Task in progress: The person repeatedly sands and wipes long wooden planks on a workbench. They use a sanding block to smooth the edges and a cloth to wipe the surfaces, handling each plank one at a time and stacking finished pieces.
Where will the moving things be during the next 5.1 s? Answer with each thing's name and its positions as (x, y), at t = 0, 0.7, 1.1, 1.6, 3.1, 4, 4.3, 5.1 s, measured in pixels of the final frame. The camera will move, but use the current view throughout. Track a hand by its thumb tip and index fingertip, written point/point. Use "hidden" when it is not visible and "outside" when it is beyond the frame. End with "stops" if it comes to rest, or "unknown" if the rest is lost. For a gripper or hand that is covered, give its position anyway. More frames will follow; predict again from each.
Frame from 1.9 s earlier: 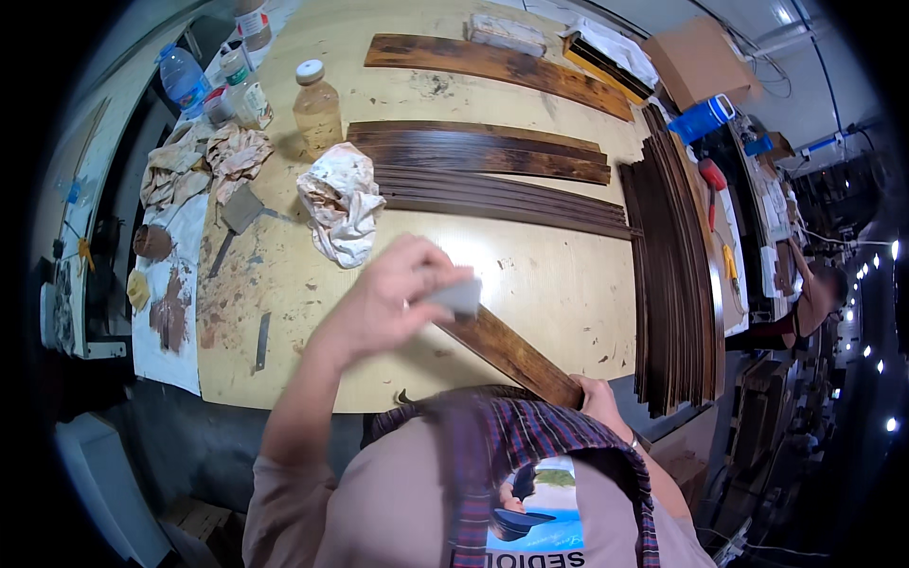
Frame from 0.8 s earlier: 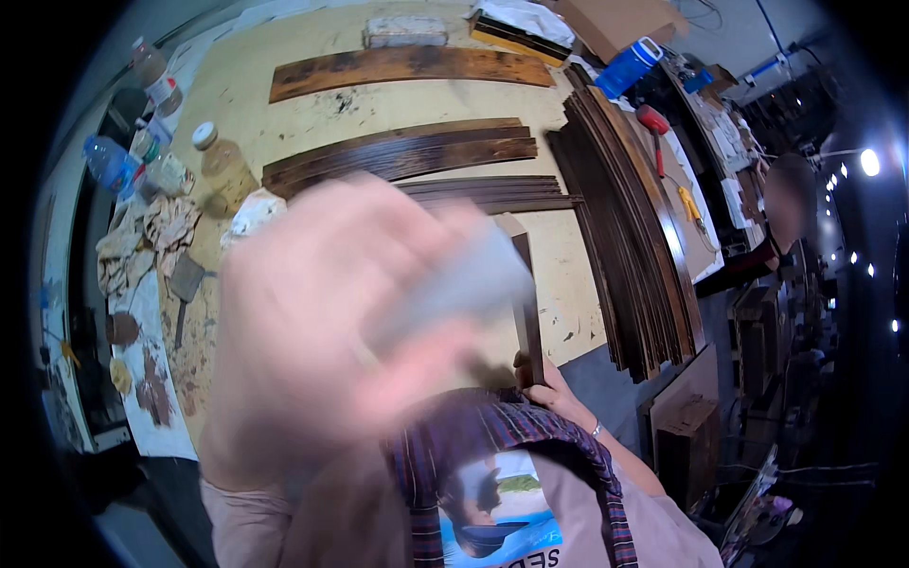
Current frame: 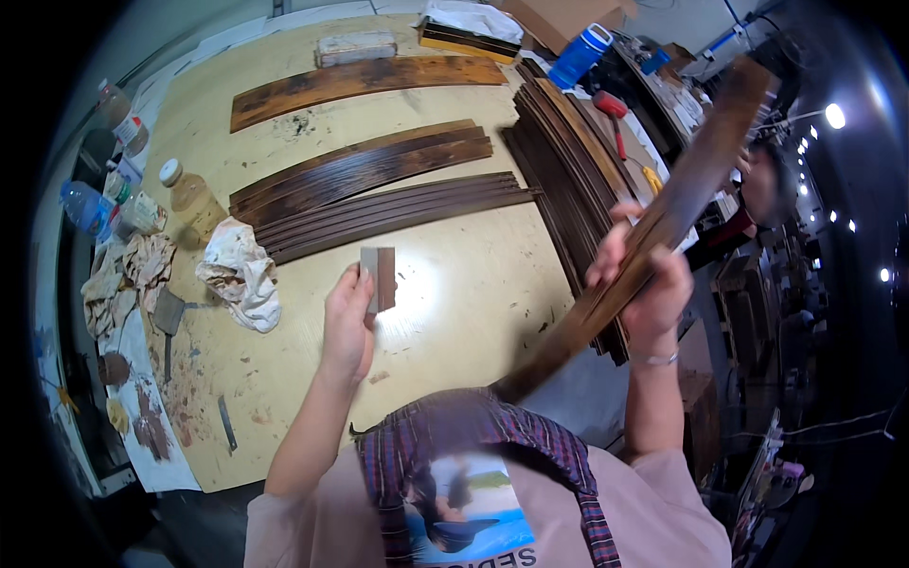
gray sanding block: (378, 278) (394, 312) (398, 304) (380, 289) (297, 307) (305, 313) (302, 312) (222, 305)
dark stained wooden plank: (653, 241) (574, 199) (573, 199) (572, 189) (604, 179) (600, 179) (605, 188) (612, 189)
left hand: (366, 268)/(382, 253) (409, 326)/(387, 280) (410, 315)/(389, 285) (379, 290)/(380, 269) (300, 304)/(292, 292) (313, 316)/(299, 302) (310, 313)/(297, 301) (228, 301)/(227, 297)
right hand: (657, 252)/(616, 211) (594, 164)/(561, 157) (596, 165)/(564, 159) (612, 159)/(583, 148) (603, 222)/(629, 194) (595, 215)/(616, 191) (591, 215)/(614, 190) (516, 216)/(522, 202)

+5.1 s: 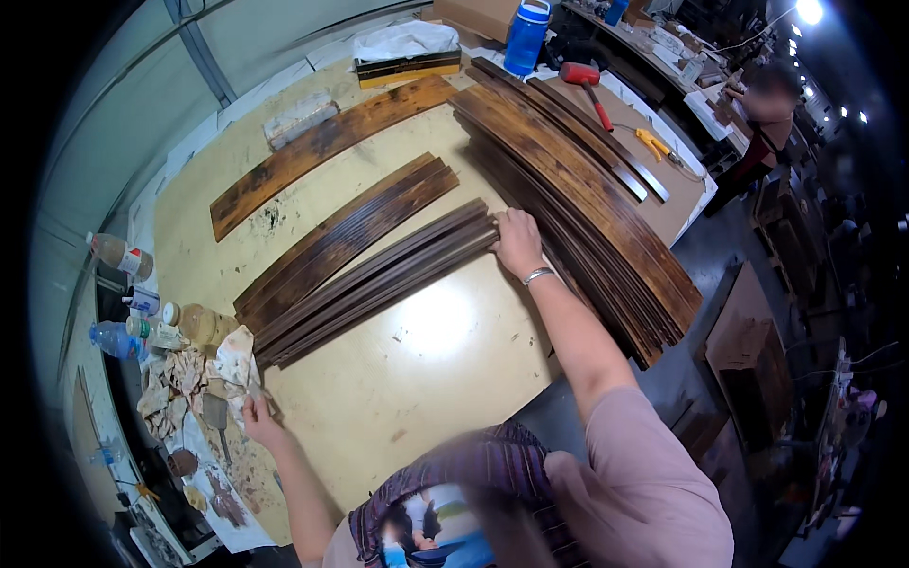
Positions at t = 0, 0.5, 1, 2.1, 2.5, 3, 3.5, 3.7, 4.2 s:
gray sanding block: (256, 399) (286, 399) (346, 421) (394, 444) (258, 411) (275, 428) (255, 435) (285, 407) (287, 430)
dark stained wooden plank: (386, 298) (439, 393) (417, 410) (409, 396) (422, 410) (430, 421) (439, 388) (438, 374) (504, 323)
dark grooved wooden plank: (381, 287) (369, 324) stops
left hand: (260, 395)/(258, 391) (304, 404)/(291, 388) (371, 414)/(358, 396) (411, 437)/(394, 418) (298, 403)/(280, 382) (306, 418)/(298, 386) (295, 411)/(292, 376) (322, 380)/(321, 354) (322, 405)/(315, 377)
right hand: (498, 241)/(500, 224) (581, 396)/(586, 399) (514, 459)/(532, 464) (456, 432)/(476, 437) (495, 449)/(517, 444) (512, 461)/(535, 452) (514, 456)/(513, 454) (512, 452)/(515, 457) (573, 216)/(543, 233)

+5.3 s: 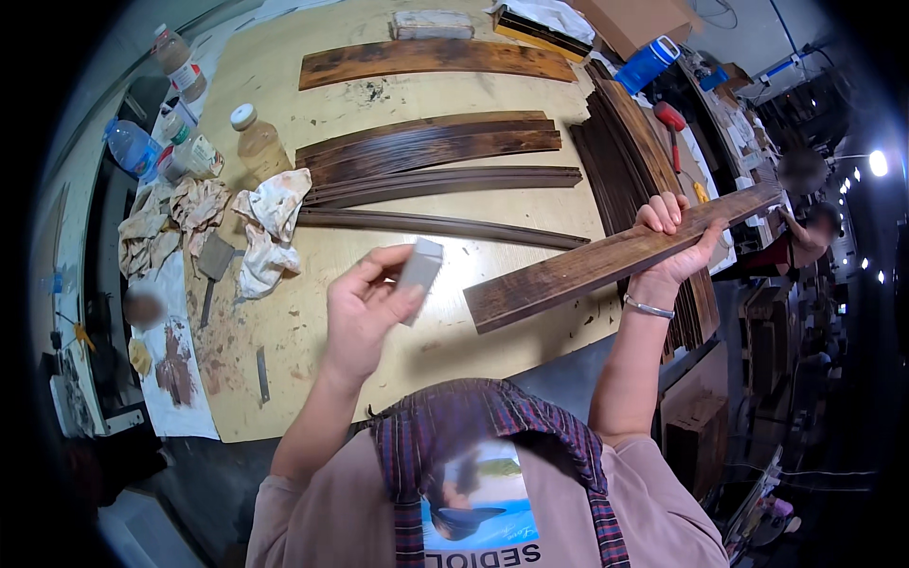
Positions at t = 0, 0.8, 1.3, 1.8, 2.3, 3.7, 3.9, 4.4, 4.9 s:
gray sanding block: (419, 278) (209, 350) (207, 358) stops
dark stained wooden plank: (625, 253) (613, 236) (630, 200) (686, 209) (641, 198) (576, 186) (534, 208) (480, 296) (474, 333)
stained white cloth: (270, 230) (270, 230) (276, 211) (481, 333) (488, 304) (462, 364) (463, 268) (354, 111) (359, 164)
left hand: (419, 292)/(415, 252) (221, 346)/(205, 342) (286, 245)/(276, 230) (464, 336)/(487, 298) (500, 316)/(499, 284) (452, 363)/(466, 339) (464, 297)/(478, 254) (345, 133)/(348, 110) (366, 188)/(357, 162)
right hand: (726, 219)/(687, 204) (687, 205)/(633, 180) (678, 193)/(610, 161) (743, 216)/(667, 204) (700, 183)/(636, 153) (613, 168)/(555, 164) (569, 173)/(506, 183) (529, 294)/(483, 330) (533, 356)/(505, 369)

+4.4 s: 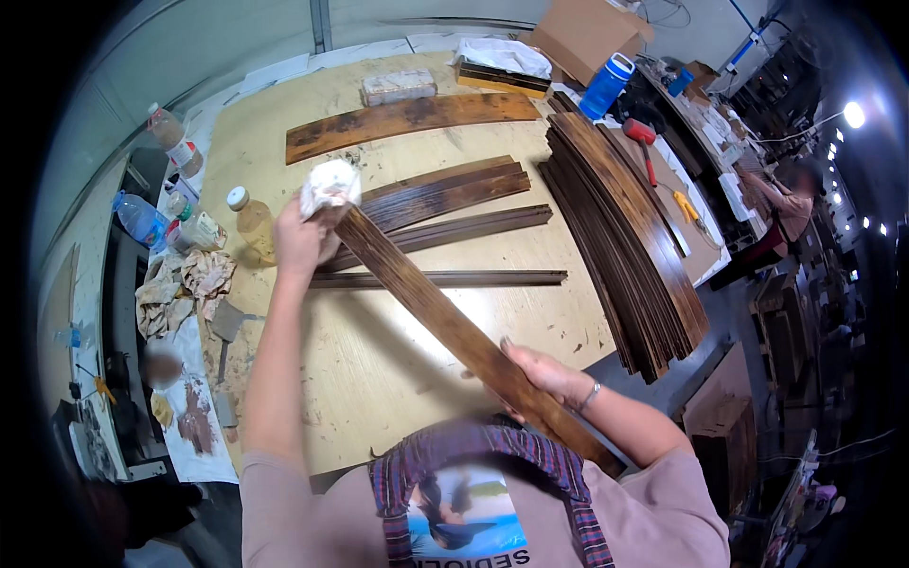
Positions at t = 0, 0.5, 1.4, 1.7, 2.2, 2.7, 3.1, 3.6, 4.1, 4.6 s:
dark stained wooden plank: (462, 338) (461, 372) (481, 403) (482, 403) (476, 401) (477, 392) (426, 348) (450, 335) (458, 315) (542, 243)
stained white cloth: (331, 189) (343, 233) (403, 324) (403, 327) (394, 327) (369, 316) (495, 382) (367, 266) (379, 258) (442, 329)
left hand: (327, 207)/(327, 186) (351, 253)/(342, 231) (400, 350)/(384, 320) (396, 357)/(385, 320) (388, 344)/(378, 314) (358, 335)/(354, 312) (478, 386)/(502, 366) (365, 295)/(369, 267) (386, 282)/(407, 265) (428, 338)/(442, 304)
right hand: (504, 331)/(470, 368) (518, 388)/(497, 402) (523, 398)/(513, 423) (521, 398)/(511, 424) (520, 397)/(509, 423) (520, 394)/(504, 418) (514, 421)/(504, 398) (506, 403)/(519, 372) (503, 387)/(513, 357) (541, 293)/(551, 272)

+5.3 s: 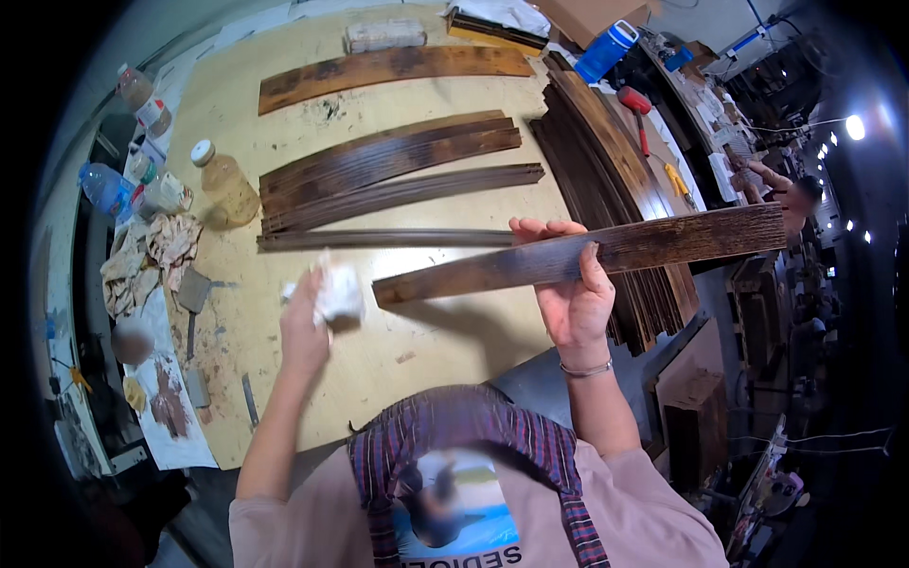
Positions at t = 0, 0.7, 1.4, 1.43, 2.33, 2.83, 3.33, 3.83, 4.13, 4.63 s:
dark stained wooden plank: (582, 256) (508, 285) (462, 296) (463, 294) (400, 313) stops
stained white cloth: (332, 293) (332, 321) (354, 305) (329, 300) (357, 301) (374, 334) (368, 329) (371, 311) (335, 311) (262, 303)
left hand: (343, 296)/(348, 265) (349, 341)/(348, 301) (363, 327)/(380, 283) (345, 323)/(358, 280) (348, 330)/(338, 287) (360, 358)/(368, 311) (354, 359)/(357, 333) (359, 317)/(355, 288) (302, 312)/(301, 291) (234, 304)/(228, 284)
right hand: (596, 242)/(550, 224) (635, 252)/(605, 236) (610, 280)/(604, 269) (608, 280)/(603, 268) (489, 326)/(475, 336) (416, 305)/(411, 277) (409, 286)/(409, 290) (412, 247)/(409, 248) (369, 248)/(371, 253) (224, 206)/(229, 164)

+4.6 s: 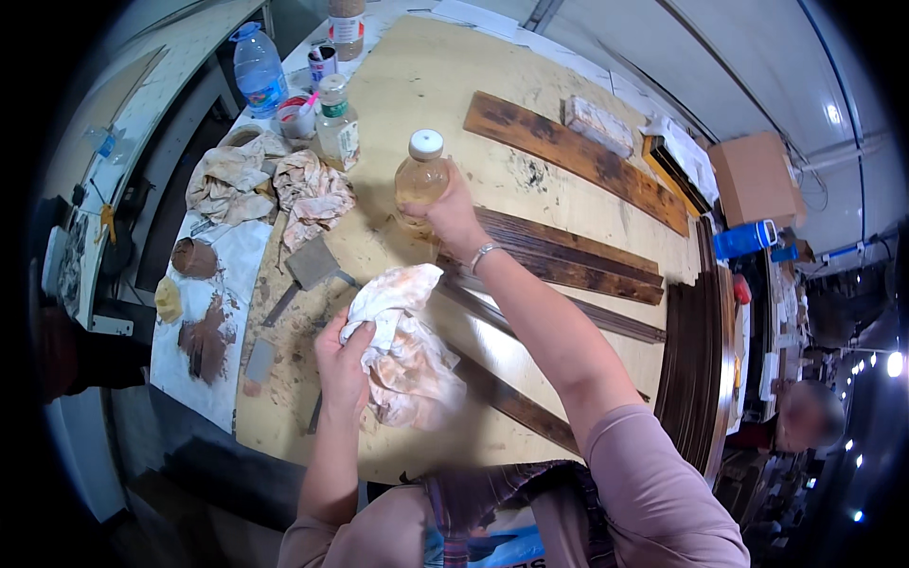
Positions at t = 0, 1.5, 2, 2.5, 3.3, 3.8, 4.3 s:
dark stained wooden plank: (483, 383) (483, 383) (483, 383) (474, 391) (521, 418) (540, 425) (562, 436)
stained white cloth: (403, 345) (405, 351) (423, 368) (420, 368) (439, 385) (517, 432) (518, 445)
left hand: (370, 327)/(370, 299) (372, 346)/(373, 298) (399, 370)/(423, 331) (397, 359)/(418, 323) (453, 410)/(503, 385) (529, 447)/(578, 437) (543, 459)/(583, 452)
right hand: (401, 210)/(423, 166) (415, 213)/(429, 157) (522, 282)/(527, 263) (584, 466)/(599, 441) (630, 503)/(650, 480) (630, 504)/(649, 485) (638, 501)/(654, 482)

